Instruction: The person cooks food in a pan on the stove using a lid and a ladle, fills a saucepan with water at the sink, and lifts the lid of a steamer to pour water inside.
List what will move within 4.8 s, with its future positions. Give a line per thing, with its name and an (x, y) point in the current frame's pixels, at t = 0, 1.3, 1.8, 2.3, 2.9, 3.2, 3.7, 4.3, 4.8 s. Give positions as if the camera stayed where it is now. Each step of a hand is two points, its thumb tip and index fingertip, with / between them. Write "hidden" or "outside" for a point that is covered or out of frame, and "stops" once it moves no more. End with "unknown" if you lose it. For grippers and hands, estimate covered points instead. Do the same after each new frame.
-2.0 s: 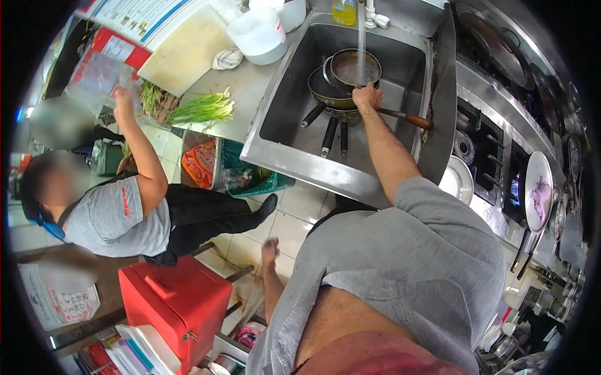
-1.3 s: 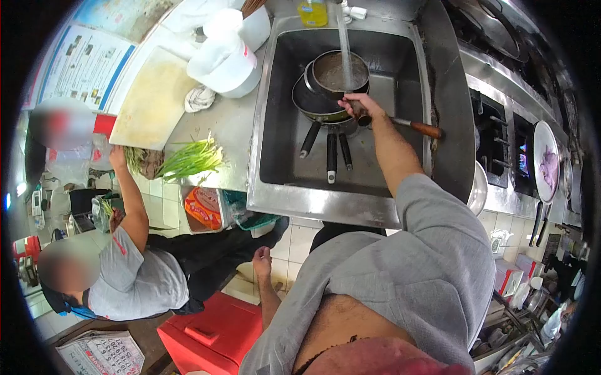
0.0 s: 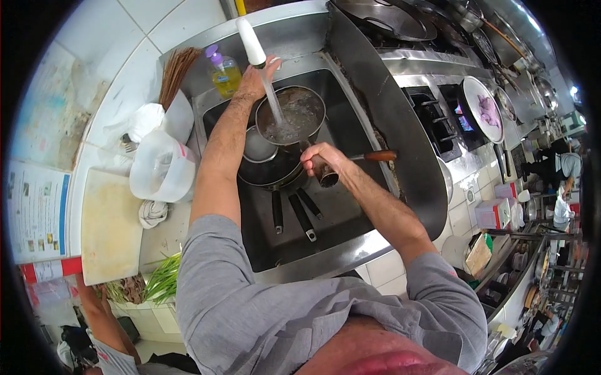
metal saucepan with long handle: (290, 116) (313, 168) (417, 304) (489, 331) (531, 267) (544, 247) (554, 210) (559, 171) (565, 152)
left hand: (268, 78)/(276, 61) (278, 78)/(289, 61) (266, 172)/(253, 146) (469, 308)/(481, 296) (529, 235)/(532, 227) (544, 224)/(547, 219) (554, 183)/(555, 179) (561, 151)/(561, 148) (566, 119)/(565, 115)
right hand: (304, 155)/(305, 159) (335, 230)/(324, 212) (409, 334)/(405, 332) (468, 353)/(467, 353) (518, 292)/(518, 286) (536, 265)/(535, 261) (550, 225)/(549, 222) (558, 181)/(556, 179) (564, 161)/(563, 160)

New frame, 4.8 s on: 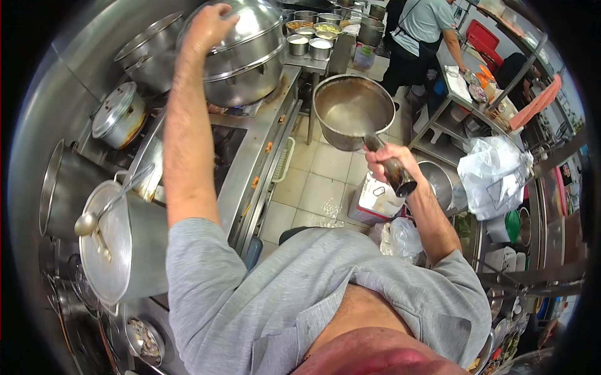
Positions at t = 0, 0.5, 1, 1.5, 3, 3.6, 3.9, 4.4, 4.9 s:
metal saucepan with long handle: (353, 111) (316, 20) outside outside outside (344, 46) (337, 48) stops
domed steel steamer lid: (239, 24) (243, 27) (229, 27) (209, 28) (221, 25) (229, 33) stops
left hand: (236, 18)/(226, 8) outside outside outside outside (203, 26)/(189, 25) (190, 51)/(181, 61) (188, 51)/(187, 52) (186, 46)/(185, 46)
right hand: (378, 152)/(370, 151) (338, 30)/(335, 34) outside/(305, 3) (282, 1)/(283, 3) (292, 20)/(299, 18) (349, 69)/(349, 67) (348, 74)/(347, 71) stops

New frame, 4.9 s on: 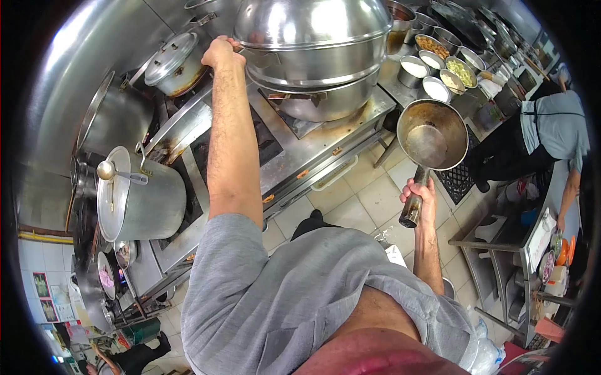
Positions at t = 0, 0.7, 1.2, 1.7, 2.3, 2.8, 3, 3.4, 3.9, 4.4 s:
metal saucepan with long handle: (432, 135) (353, 201) (212, 296) (125, 360) (115, 369) (95, 353) (89, 339) (86, 313) (92, 297) (93, 294)
left hand: (225, 39)/(224, 39) (212, 112)/(186, 107) (188, 322)/(187, 316) (149, 355)/(151, 351) (137, 373)/(138, 371) (110, 357)/(111, 354) (101, 344)/(102, 342) (95, 318)/(97, 318) (100, 306)/(102, 306) (102, 306)/(104, 305)
right hand: (414, 186)/(420, 176) (357, 215)/(357, 216) (220, 295)/(223, 294) (149, 358)/(151, 356) (126, 362)/(129, 360) (83, 318)/(83, 315) (76, 308)/(75, 306) (78, 292)/(78, 290) (83, 276)/(85, 273) (85, 273)/(84, 267)

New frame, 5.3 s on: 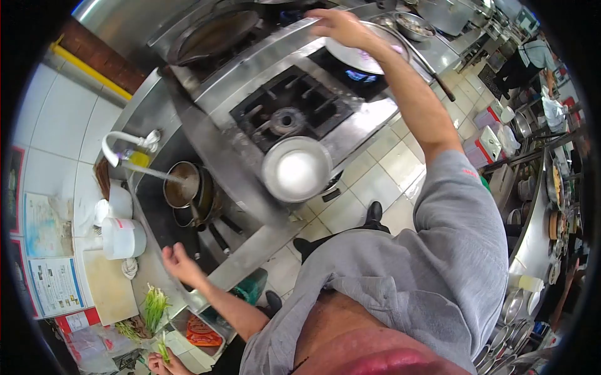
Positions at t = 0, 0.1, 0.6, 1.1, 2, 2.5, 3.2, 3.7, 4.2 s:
flat metal pan lid with purple cloth: (368, 49) (368, 49) (368, 49) (371, 48) (309, 65) (298, 84) (291, 96) stops
long metal ladle: (423, 63) (421, 61) (415, 53) (417, 48) (424, 52) (433, 60) (414, 54) (429, 53) (428, 58)
frying pan with black handle: (371, 75) (371, 75) (371, 75) (371, 75) (371, 75) (371, 75) (371, 75) (361, 50) (363, 49)
left hand: (177, 244)/(168, 247) (175, 254)/(165, 258) (382, 82)/(367, 73) (387, 39)/(370, 35) (321, 47)/(300, 55) (306, 69)/(287, 77) (364, 72)/(356, 79) (431, 90)/(432, 95) (429, 88)/(429, 94)
right hand: (314, 33)/(310, 17) (394, 45)/(396, 35) (444, 91)/(447, 80) (441, 82)/(438, 70) (458, 85)/(449, 71) (483, 98)/(471, 83) (455, 88)/(447, 71) (467, 92)/(459, 75) (463, 95)/(454, 81)

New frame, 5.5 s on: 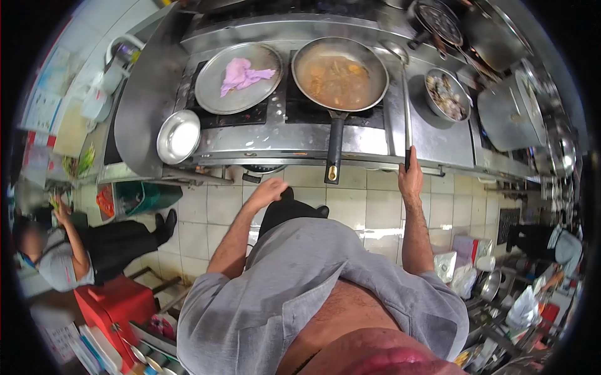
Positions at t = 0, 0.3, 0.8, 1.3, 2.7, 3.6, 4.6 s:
long metal ladle: (407, 108) (405, 108) (405, 127) stops
squeeze bottle of dark sauce: hidden hidden hidden hidden outside (299, 88) (243, 111)
left hand: (284, 185)/(282, 184) (231, 243)/(231, 249) (213, 248)/(213, 249) (180, 281)/(182, 283) outside (300, 102)/(299, 72) (262, 115)/(245, 88)
right hand: (402, 166)/(413, 146) (402, 160)/(410, 142) (278, 164)/(282, 145) (205, 249)/(196, 240) (201, 245)/(196, 235) (371, 219)/(378, 210) (396, 200)/(405, 179)

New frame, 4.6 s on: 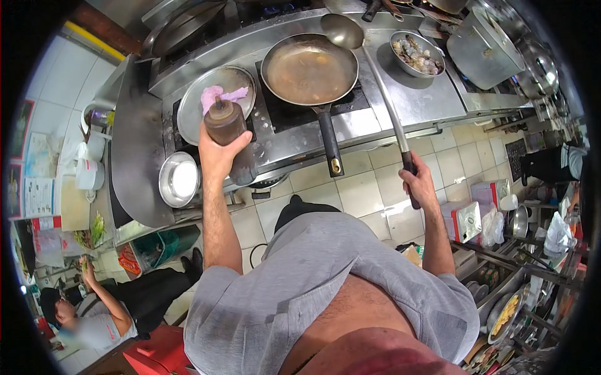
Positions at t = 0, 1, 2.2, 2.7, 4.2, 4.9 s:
long metal ladle: (387, 101) (365, 108) (333, 103) (320, 100) (354, 101) (332, 137)
squeeze bottle of dark sauce: (230, 136) (201, 223) outside outside hidden hidden
left hand: (250, 134)/(225, 114) (212, 220)/(179, 210) outside outside (287, 196)/(278, 178) (282, 179)/(278, 163)
right hand: (403, 172)/(405, 149) (405, 177)/(404, 152) (352, 163)/(353, 150) (350, 153)/(353, 145) (398, 176)/(397, 149) (375, 225)/(380, 192)

